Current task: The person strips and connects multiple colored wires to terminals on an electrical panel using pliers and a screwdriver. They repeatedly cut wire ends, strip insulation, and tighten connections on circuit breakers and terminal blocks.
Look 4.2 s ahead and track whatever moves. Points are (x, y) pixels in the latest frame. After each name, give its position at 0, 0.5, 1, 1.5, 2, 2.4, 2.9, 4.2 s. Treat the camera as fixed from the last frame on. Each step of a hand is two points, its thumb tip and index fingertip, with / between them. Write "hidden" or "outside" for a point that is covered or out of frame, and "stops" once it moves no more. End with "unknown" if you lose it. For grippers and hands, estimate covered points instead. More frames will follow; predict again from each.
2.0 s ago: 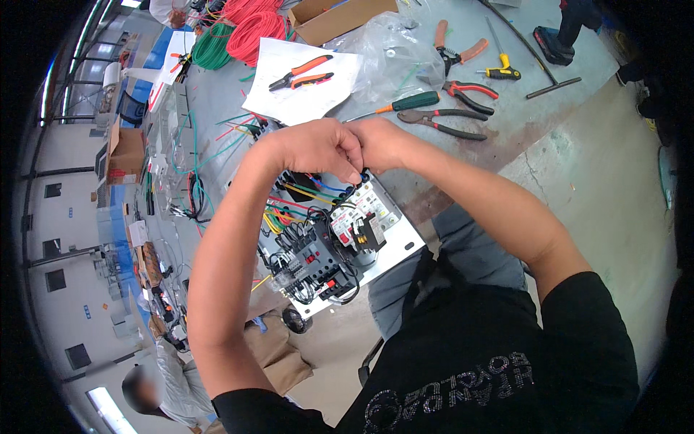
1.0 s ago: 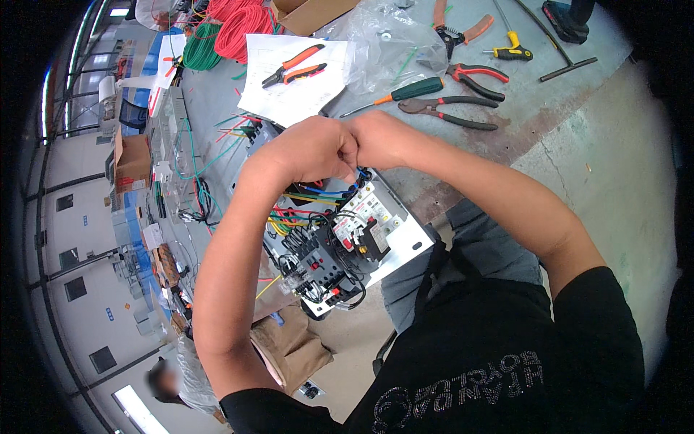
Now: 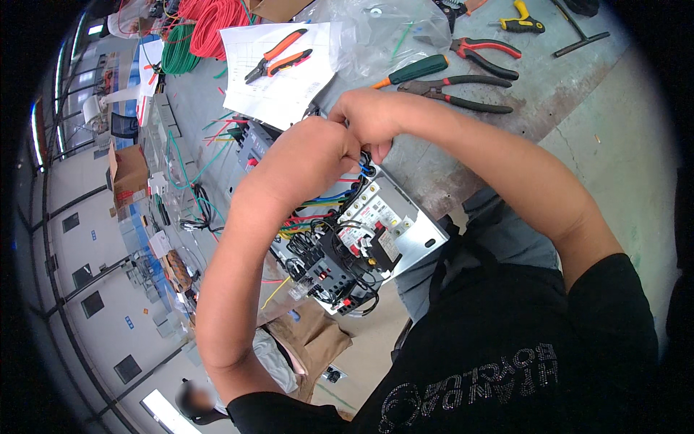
short red wire: hidden hidden hidden hidden (337, 179) (324, 152) (337, 153) hidden
left hand: (348, 169)/(351, 164) (351, 166)/(352, 162) (352, 166)/(353, 163) (353, 168)/(353, 165) (311, 172)/(300, 168) (302, 139)/(284, 136) (306, 133)/(284, 134) (343, 175)/(348, 173)
right hand: (353, 153)/(340, 141) (349, 148)/(346, 142) (350, 149)/(347, 143) (353, 151)/(348, 143) (350, 163)/(341, 138) (353, 160)/(344, 145) (350, 155)/(346, 132) (347, 145)/(345, 127)

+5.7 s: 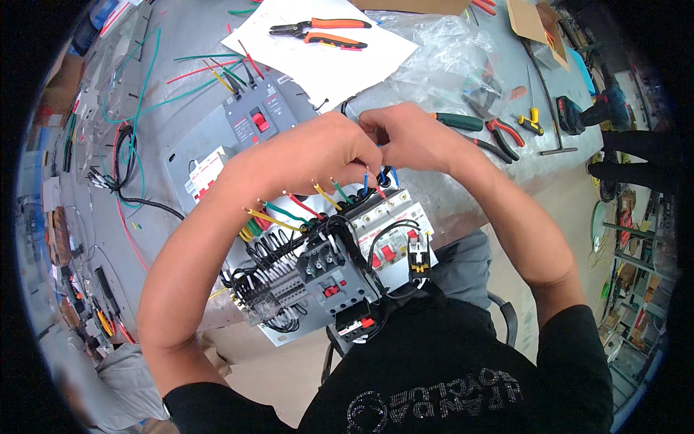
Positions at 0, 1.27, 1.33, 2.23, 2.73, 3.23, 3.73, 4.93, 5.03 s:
short blue wire: (365, 184) (365, 184) (365, 184) (365, 184) (365, 184) (365, 184) (365, 184) (337, 149) hidden
left hand: (362, 183)/(367, 176) (355, 180)/(370, 178) (356, 178)/(372, 176) (353, 177)/(361, 177) (347, 179)/(359, 178) (342, 183)/(368, 170) (316, 122)/(318, 137) (328, 130)/(310, 125) (342, 151)/(317, 151)
right hand: (371, 155)/(378, 143) (366, 150)/(373, 137) (364, 150)/(369, 137) (372, 152)/(374, 146) (373, 152)/(379, 148) (377, 157)/(373, 143) (371, 187)/(353, 160) (353, 156)/(348, 122) (350, 158)/(346, 124)

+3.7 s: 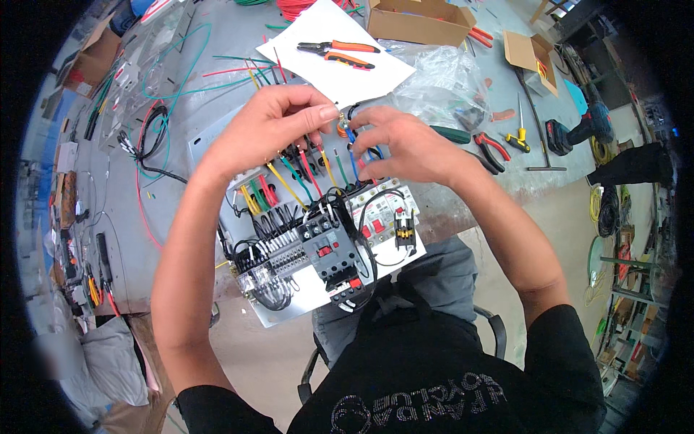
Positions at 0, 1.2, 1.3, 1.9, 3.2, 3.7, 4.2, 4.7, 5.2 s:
short blue wire: (355, 166) (344, 144) hidden hidden (356, 180) (363, 181) (364, 179) (366, 178) (354, 167)
left hand: (331, 110)/(330, 126) (339, 127)/(325, 121) (348, 142)/(328, 141) (356, 150)/(358, 154) (343, 169)/(355, 164) (342, 165)/(348, 163) (345, 165)/(342, 158) (345, 168)/(355, 166) (332, 159)/(344, 152)
right hand: (369, 180)/(357, 156) (357, 157)/(356, 129) (354, 159)/(354, 130) (349, 162)/(357, 138) (360, 151)/(365, 143) (360, 148)/(366, 142) (363, 145)/(366, 141) (363, 154)/(368, 142) (361, 184)/(346, 155)

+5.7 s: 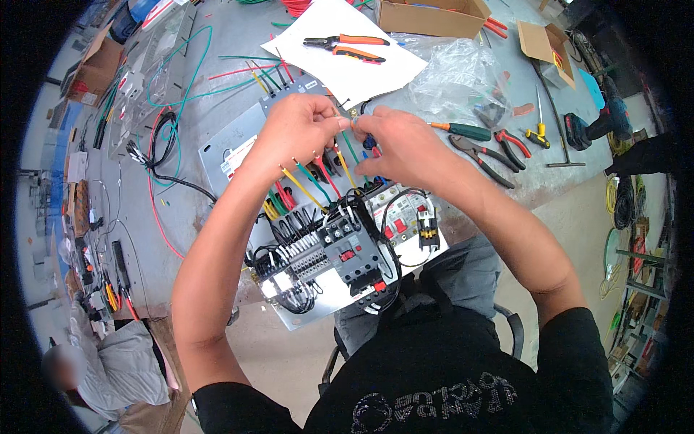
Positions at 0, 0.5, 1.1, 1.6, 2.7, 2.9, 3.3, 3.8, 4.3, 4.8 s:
short green wire: (350, 148) (355, 154) (363, 175) (369, 193) hidden hidden hidden (373, 191) (367, 189) (367, 189)
left hand: (346, 122)/(331, 133) (346, 136)/(346, 141) (361, 188)/(366, 183) (360, 181)/(361, 178) (364, 187)/(364, 183) (360, 185)/(358, 181) (355, 188)/(357, 183) (360, 185)/(366, 176) (347, 173)/(342, 175) (337, 161)/(335, 147)
right hand: (365, 171)/(370, 143) (365, 170)/(367, 149) (359, 153)/(358, 142) (365, 163)/(364, 148) (367, 158)/(363, 137) (366, 156)/(362, 136) (363, 150)/(359, 135) (366, 158)/(363, 138) (368, 170)/(355, 146) (356, 180)/(349, 153)

